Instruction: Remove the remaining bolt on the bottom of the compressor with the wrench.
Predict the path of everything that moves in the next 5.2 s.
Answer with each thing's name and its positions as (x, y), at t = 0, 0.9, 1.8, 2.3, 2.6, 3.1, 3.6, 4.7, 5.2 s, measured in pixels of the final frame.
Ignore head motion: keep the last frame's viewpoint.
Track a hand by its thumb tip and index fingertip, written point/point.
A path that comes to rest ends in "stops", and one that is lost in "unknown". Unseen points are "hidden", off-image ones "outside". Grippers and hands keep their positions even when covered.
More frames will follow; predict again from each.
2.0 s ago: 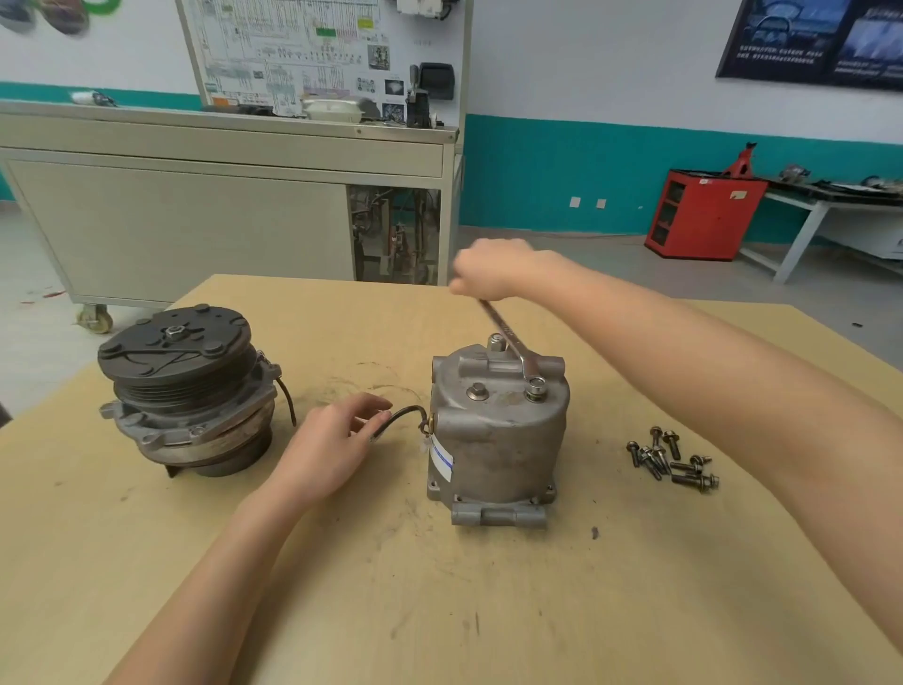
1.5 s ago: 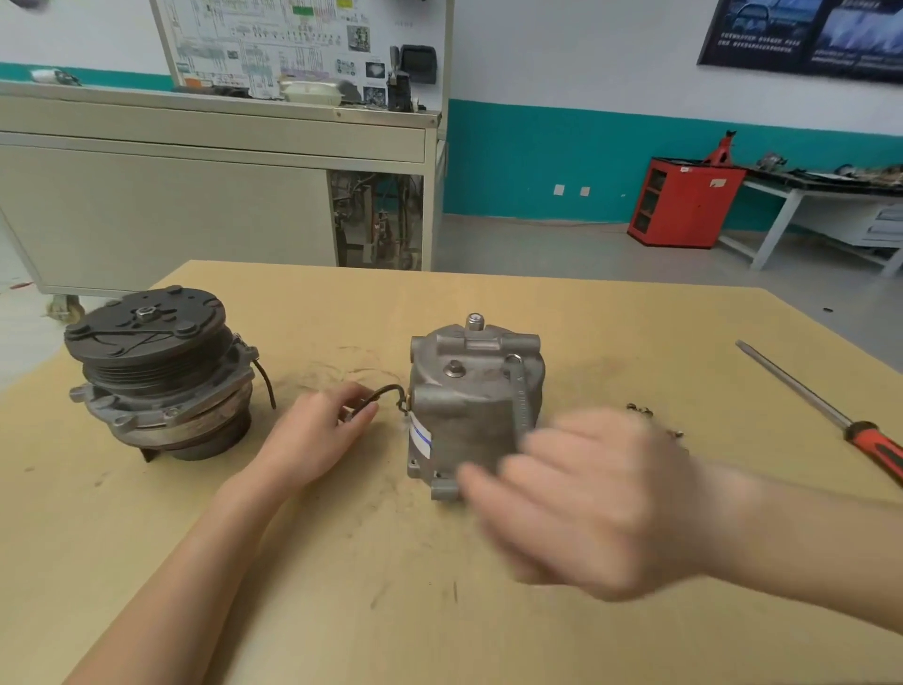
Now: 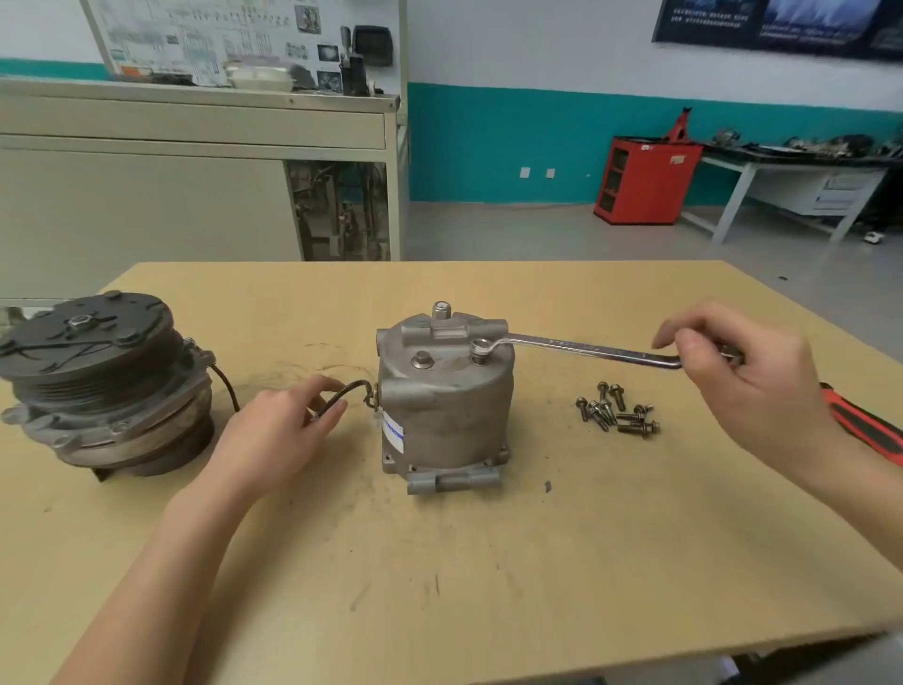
silver ring wrench: (607, 352) hidden hidden (598, 327) (475, 290) (497, 395) (503, 282) (669, 251) (568, 406)
left hand: (341, 392)/(341, 380) (336, 411)/(332, 398) (336, 408)/(337, 398) (338, 406)/(336, 410) (337, 404)/(334, 407) (336, 411)/(335, 412) (323, 397)/(326, 394) (330, 395)/(332, 394) (376, 410)/(325, 418)
right hand: (676, 333)/(654, 358) (400, 462)/(452, 472) (233, 361)/(260, 376) (665, 282)/(659, 293) (448, 239)/(461, 254) (449, 413)/(487, 428) (504, 221)/(505, 234) (722, 172)/(715, 209) (461, 400)/(473, 354)

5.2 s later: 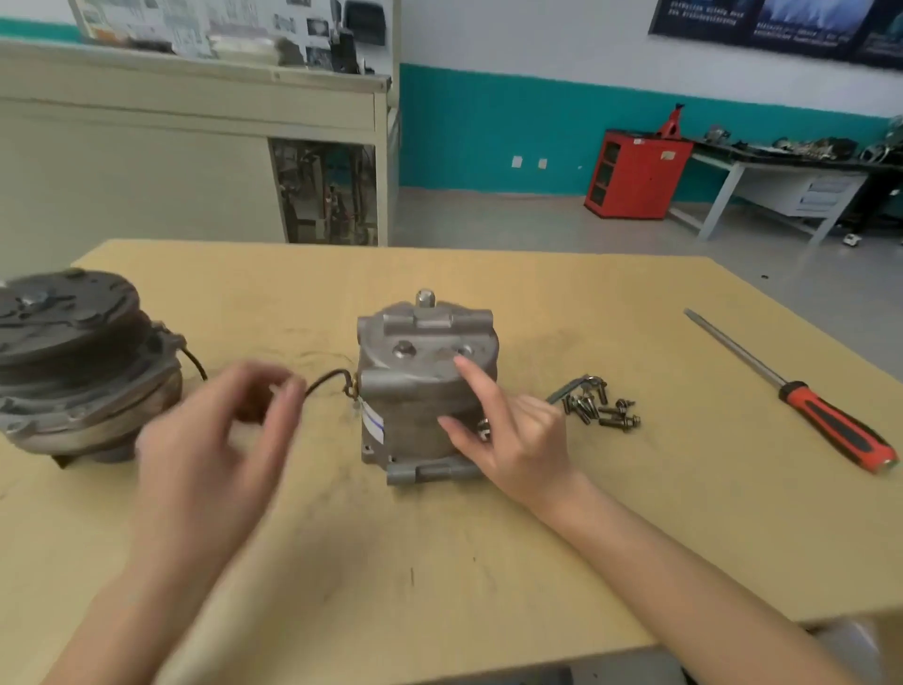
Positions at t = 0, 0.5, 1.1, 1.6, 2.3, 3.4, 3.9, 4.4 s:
silver ring wrench: (550, 400) (568, 410) hidden hidden (732, 371) (534, 358) (545, 373) (557, 360)
gray compressor housing: (427, 391) (427, 391) (427, 391) (427, 391) (427, 391) (442, 406) (452, 403) (452, 403)
flanged hex bolt: (404, 347) (404, 347) (404, 347) (404, 347) (404, 347) (404, 347) (404, 347) (451, 364)
left hand: (353, 400)/(301, 406) outside unknown
right hand: (441, 391)/(456, 344) (465, 396)/(463, 355) unknown

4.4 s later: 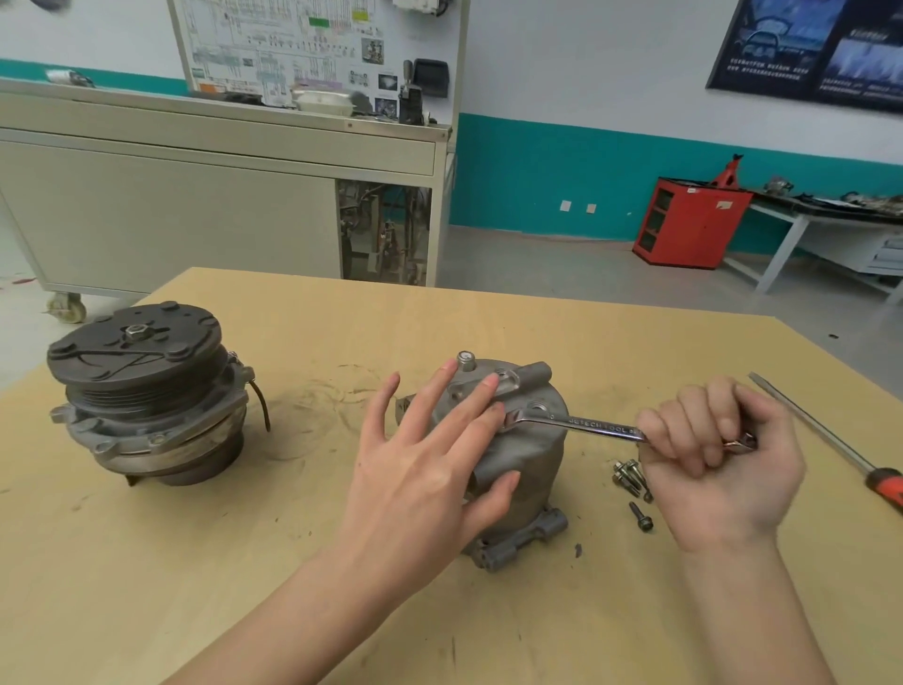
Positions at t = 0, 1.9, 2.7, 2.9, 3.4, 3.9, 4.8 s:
silver ring wrench: (624, 431) (596, 445) (410, 378) (483, 292) (404, 297) (408, 349) (568, 357)
gray compressor housing: (508, 463) (489, 434) (487, 447) (488, 434) (488, 434) (489, 438) (487, 431)
flanged hex bolt: (506, 421) (486, 393) (484, 395) (484, 395) hidden hidden (485, 398)
left hand: (509, 460)/(491, 412) (514, 425)/(443, 331) (490, 443)/(463, 379) (488, 445)/(441, 351) (489, 381)/(433, 329) (490, 380)/(445, 351) (491, 434)/(437, 331)
right hand: (724, 387)/(718, 437) (665, 464)/(623, 485) (313, 321)/(330, 323) (444, 205)/(457, 230) (347, 233)/(360, 241) (306, 289)/(322, 295) (610, 307)/(619, 338)

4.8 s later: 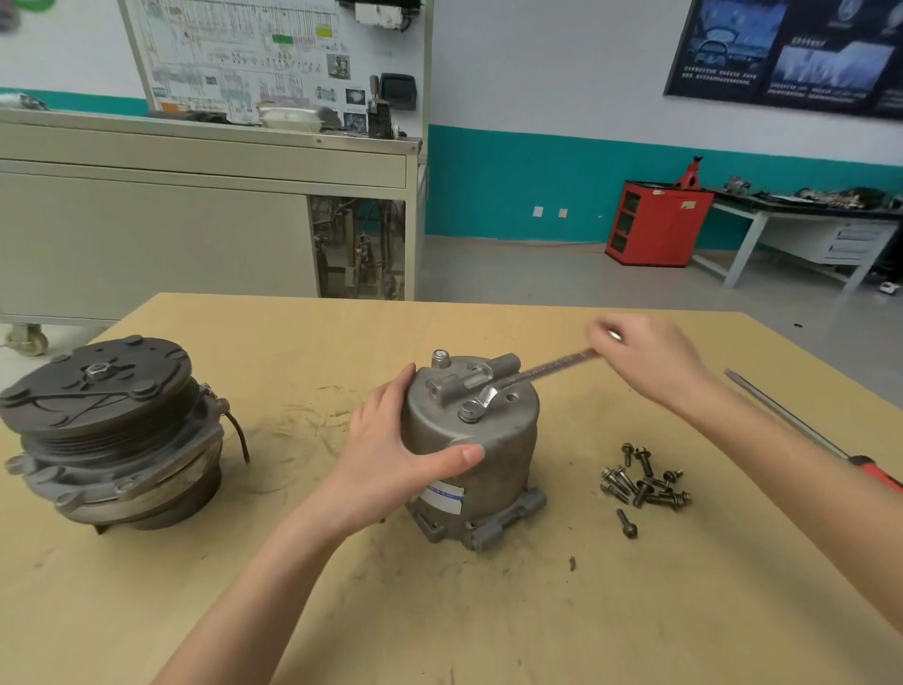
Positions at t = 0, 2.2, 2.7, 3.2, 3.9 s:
silver ring wrench: (550, 367) (587, 411) (391, 364) (573, 472) (376, 378)
gray compressor housing: (474, 449) (475, 448) (474, 452) (477, 447) (471, 467)
left hand: (478, 455)/(418, 350) (473, 455)/(418, 362) (478, 456)/(431, 367) (478, 458)/(422, 364) (474, 454)/(435, 382)
right hand: (587, 316)/(598, 346) (643, 383)/(633, 418) (296, 308)/(310, 316) (641, 498)/(586, 503) (264, 345)/(272, 336)

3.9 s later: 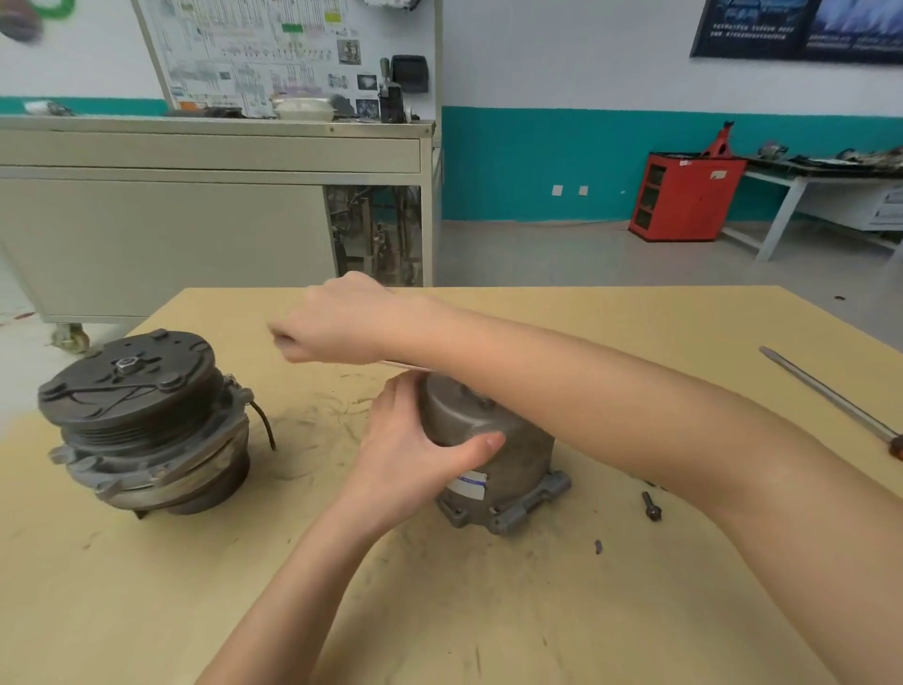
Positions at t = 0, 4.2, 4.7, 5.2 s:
silver ring wrench: (395, 364) (573, 355) (589, 377) (613, 408)
gray compressor housing: (492, 452) (497, 433) (496, 456) (496, 432)
left hand: (495, 438)/(453, 367) (501, 439)/(440, 350) (499, 438)/(465, 374) (502, 440)/(441, 354)
right hand: (284, 335)/(291, 326) (602, 308)/(604, 335) (269, 350)/(275, 366) (695, 396)/(650, 402)

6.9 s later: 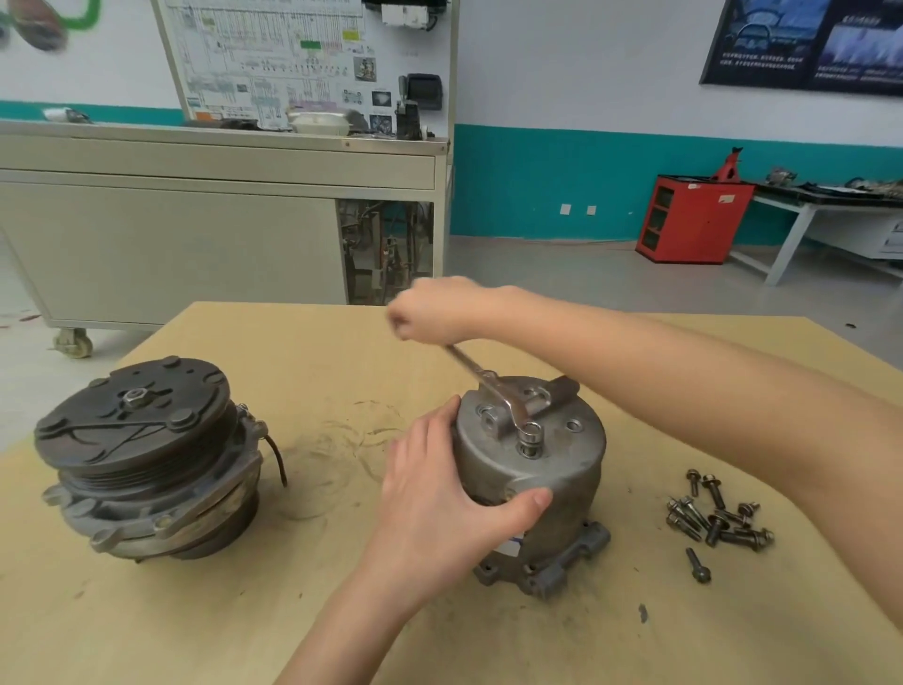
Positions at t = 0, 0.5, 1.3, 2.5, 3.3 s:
silver ring wrench: (468, 364) (611, 553) (440, 388) (682, 388) (888, 599)
gray compressor housing: (533, 480) (530, 486) (533, 498) (536, 502) (529, 488)
right hand: (394, 312)/(401, 325) (604, 621)/(595, 604) (325, 324)/(359, 363) (492, 421)/(540, 425) (720, 543)/(739, 518)

